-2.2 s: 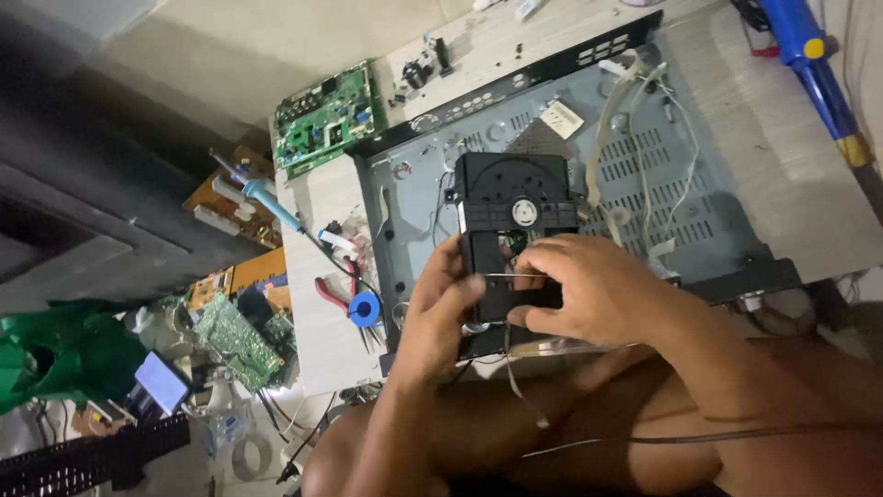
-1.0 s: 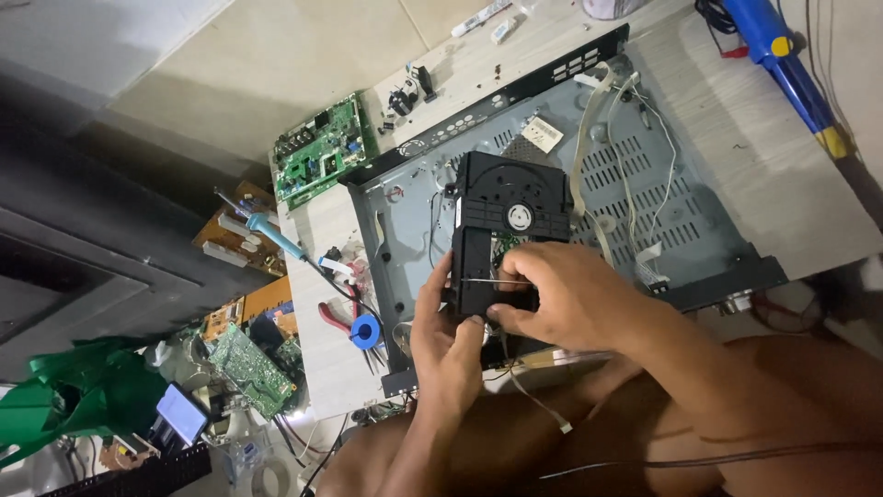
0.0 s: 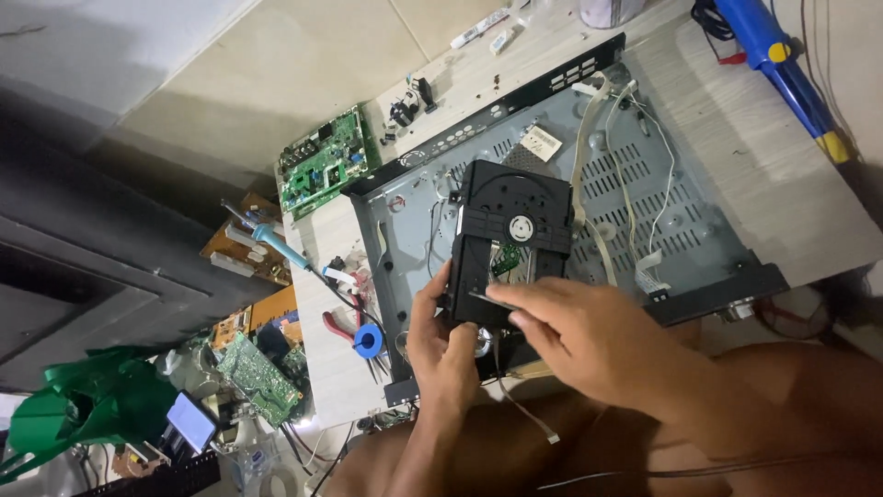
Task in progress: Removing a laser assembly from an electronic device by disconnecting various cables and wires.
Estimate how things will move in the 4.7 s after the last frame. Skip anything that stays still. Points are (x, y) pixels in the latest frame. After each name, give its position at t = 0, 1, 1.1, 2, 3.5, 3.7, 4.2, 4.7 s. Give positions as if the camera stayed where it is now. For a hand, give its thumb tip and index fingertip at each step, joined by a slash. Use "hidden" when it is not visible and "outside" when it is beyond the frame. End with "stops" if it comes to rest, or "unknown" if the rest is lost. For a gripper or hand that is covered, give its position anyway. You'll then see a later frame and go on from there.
black optical disc drive mechanism: (509, 253) (508, 251) (508, 250) (506, 249) (508, 253) (481, 258) (457, 243) (473, 257)
small green-handled screwdriver: (497, 301) (494, 294) (494, 294) (485, 301) (580, 234) (576, 226) (566, 205) (582, 215)
left hand: (466, 332)/(450, 268) (466, 335)/(450, 267) (468, 336)/(453, 269) (459, 327)/(448, 274) (532, 336)/(502, 295) (495, 325)/(478, 276) (415, 288)/(412, 251) (426, 287)/(422, 261)
right hand: (522, 323)/(495, 290) (529, 317)/(501, 294) (524, 317)/(501, 296) (510, 322)/(498, 300) (551, 259)/(553, 246) (523, 300)/(495, 243) (566, 224)/(566, 181) (555, 241)/(541, 224)

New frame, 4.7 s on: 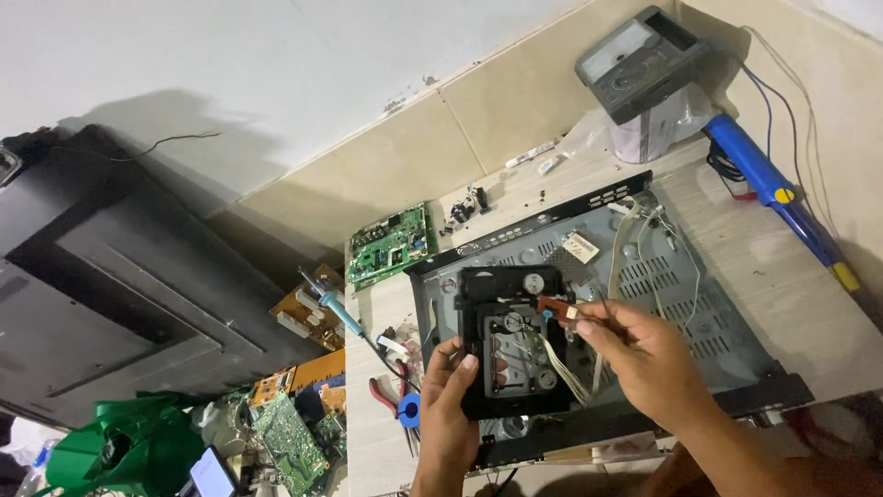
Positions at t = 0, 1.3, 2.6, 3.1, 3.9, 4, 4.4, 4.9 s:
black optical disc drive mechanism: (513, 341) (531, 351) (534, 347) (528, 343) (475, 331) (478, 331) (502, 337) (505, 340)
small green-handled screwdriver: (607, 315) hidden hidden hidden (567, 298) (574, 301) (571, 312) (578, 313)
left hand: (470, 364)/(467, 341) (502, 370)/(484, 345) (501, 356)/(478, 337) (494, 350)/(475, 335) (450, 334)/(444, 332) (453, 336)/(446, 329) (475, 346)/(465, 328) (471, 338)/(474, 331)
right hand: (585, 333)/(572, 319) (572, 343)/(569, 314) (602, 333)/(598, 297) (591, 332)/(581, 294) (581, 316)/(584, 299) (580, 316)/(594, 288) (556, 349)/(560, 322) (558, 352)/(560, 324)

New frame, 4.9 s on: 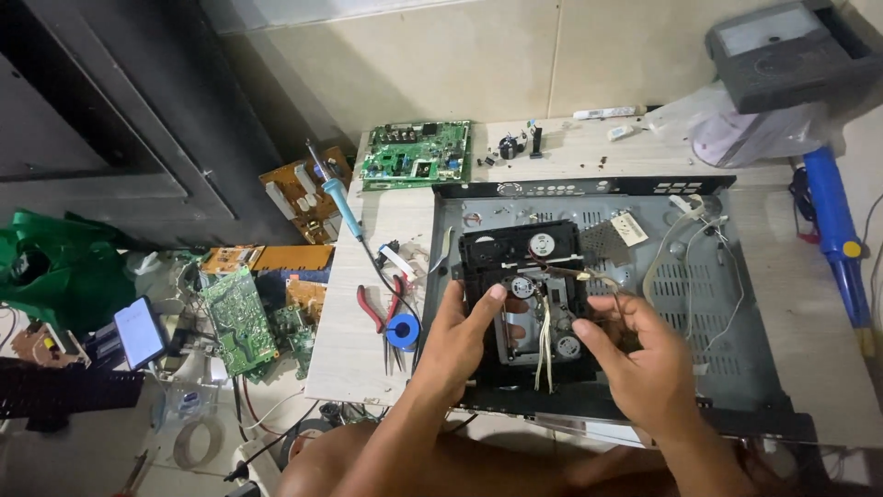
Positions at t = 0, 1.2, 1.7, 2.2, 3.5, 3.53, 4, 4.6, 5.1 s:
black optical disc drive mechanism: (528, 305) (525, 306) (455, 226) (413, 133) (469, 241) (484, 235) (463, 276) (504, 286) (516, 290)
small green-handled screwdriver: (617, 301) hidden hidden hidden hidden hidden (653, 305) (574, 301) hidden
left hand: (495, 293)/(495, 286) (490, 305)/(494, 290) (412, 262)/(395, 226) (379, 188)/(330, 113) (439, 301)/(414, 252) (442, 296)/(419, 248) (393, 275)/(432, 266) (446, 284)/(466, 307) (468, 293)/(487, 276)

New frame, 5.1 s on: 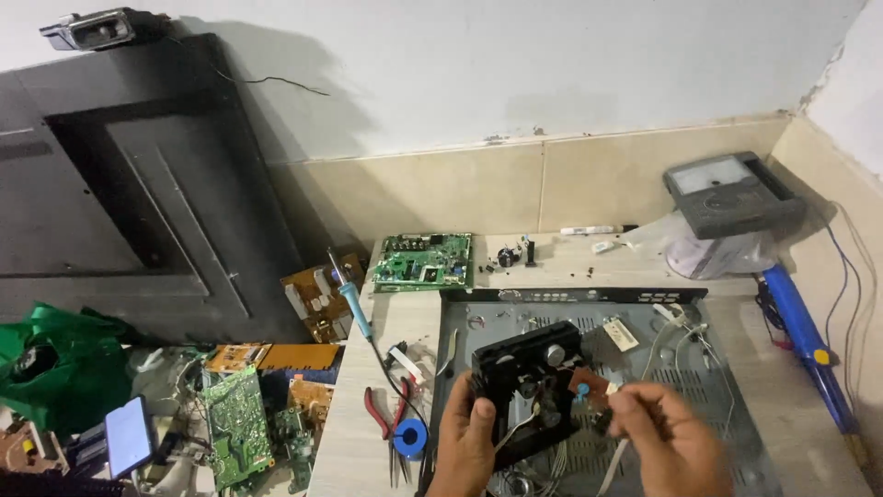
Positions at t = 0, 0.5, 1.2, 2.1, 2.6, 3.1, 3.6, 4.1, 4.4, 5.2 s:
black optical disc drive mechanism: (530, 392) (472, 358) (518, 391) (527, 420) (536, 422) (544, 416) (545, 418) (552, 424) (533, 445) (519, 445)
small green-handled screwdriver: hidden hidden (541, 470) (582, 413) (572, 413) (572, 409) (573, 410) (573, 402) (560, 406) (522, 416)
left hand: (485, 397)/(499, 377) (413, 388)/(438, 382) (453, 402)/(488, 391) (456, 388)/(493, 385) (486, 405)/(504, 397) (502, 409)/(512, 402) (507, 413)/(514, 414) (508, 412)/(512, 404) (493, 417)/(506, 406) (448, 422)/(489, 401)
right hand: (621, 406)/(610, 403) (704, 402)/(709, 393) (513, 477)/(534, 447) (598, 433)/(595, 410) (600, 432)/(589, 414) (605, 428)/(588, 418) (606, 430)/(589, 418) (608, 430)/(586, 411) (568, 431)/(563, 432) (536, 423)/(535, 412)

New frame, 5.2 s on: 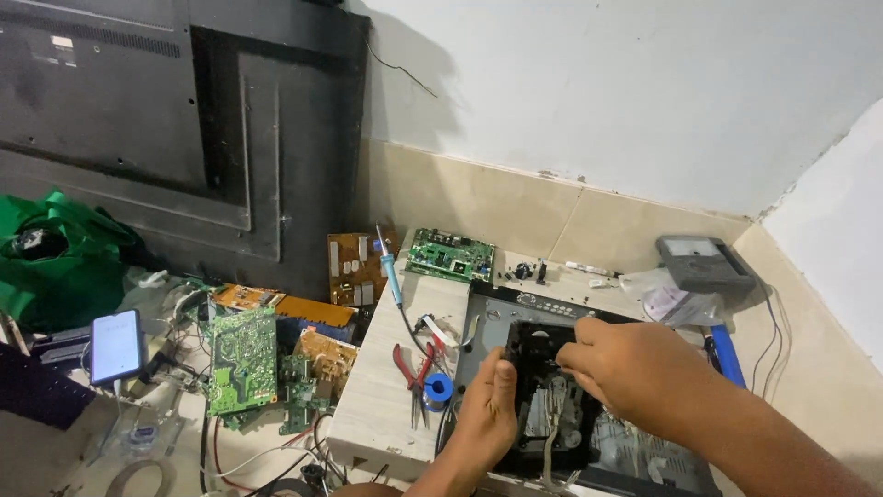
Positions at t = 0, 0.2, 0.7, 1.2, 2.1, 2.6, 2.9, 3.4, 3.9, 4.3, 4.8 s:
black optical disc drive mechanism: (552, 393) (558, 405) (549, 398) (540, 385) (558, 407) (549, 407) (538, 388) (542, 385) (549, 393) (531, 374) (538, 382)
small green-handled screwdriver: (566, 369) (572, 379) (591, 371) (549, 360) (574, 359) (576, 370) (632, 353) (601, 367) (593, 362) (582, 341) (577, 344)
left hand: (505, 364)/(520, 363) (517, 370)/(529, 384) (498, 358)/(517, 378) (496, 353)/(512, 364) (518, 365)/(534, 371) (508, 362)/(524, 368) (496, 350)/(512, 365) (494, 352)/(512, 366) (515, 359)/(520, 355) (495, 343)/(503, 343) (501, 346)/(515, 347)
right hand: (578, 374)/(577, 367) (585, 379)/(596, 382) (586, 378)/(590, 382) (586, 390)/(562, 361) (585, 360)/(573, 363) (596, 368)/(590, 370) (635, 360)/(620, 348) (629, 402)/(610, 371) (619, 371)/(606, 371) (614, 373)/(601, 361) (609, 373)/(591, 349)

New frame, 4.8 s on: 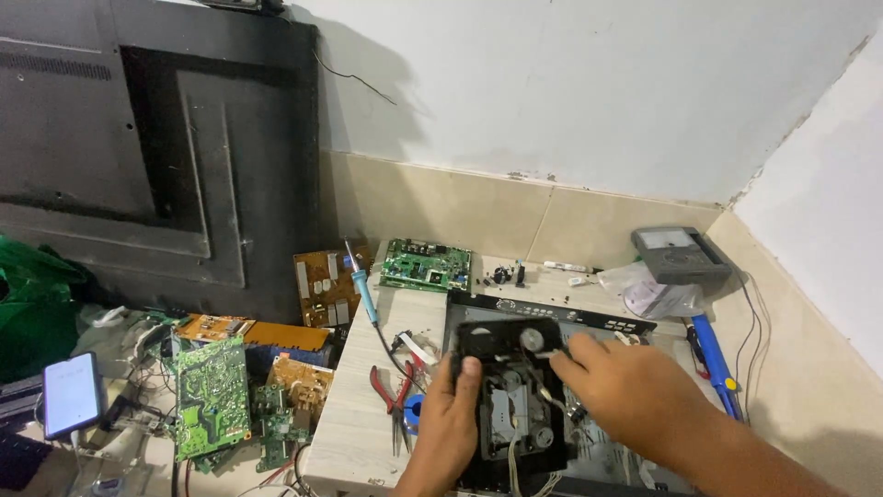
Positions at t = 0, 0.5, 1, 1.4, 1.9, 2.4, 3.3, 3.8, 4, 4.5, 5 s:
black optical disc drive mechanism: (512, 398) (508, 393) (504, 386) (496, 374) (502, 377) (504, 382) (499, 375) stops
small green-handled screwdriver: (549, 355) (550, 352) (567, 353) (567, 354) (551, 338) (569, 349) (545, 343) (544, 340) (543, 340) (550, 342) (543, 337)
left hand: (472, 363)/(487, 362) (472, 361)/(484, 369) (466, 356)/(480, 354) (439, 348)/(463, 376) (450, 354)/(469, 367) (468, 358)/(481, 357) (452, 365)/(465, 354) (448, 367)/(463, 358) (457, 369)/(461, 352) (446, 366)/(463, 356) (454, 371)/(458, 356)
right hand: (584, 383)/(564, 359) (571, 375)/(567, 360) (582, 359)/(571, 357) (592, 375)/(580, 355) (578, 370)/(564, 341) (576, 355)/(565, 351) (568, 372)/(558, 347) (570, 373)/(559, 341) (563, 376)/(558, 340) (579, 370)/(564, 344) (573, 372)/(558, 340)

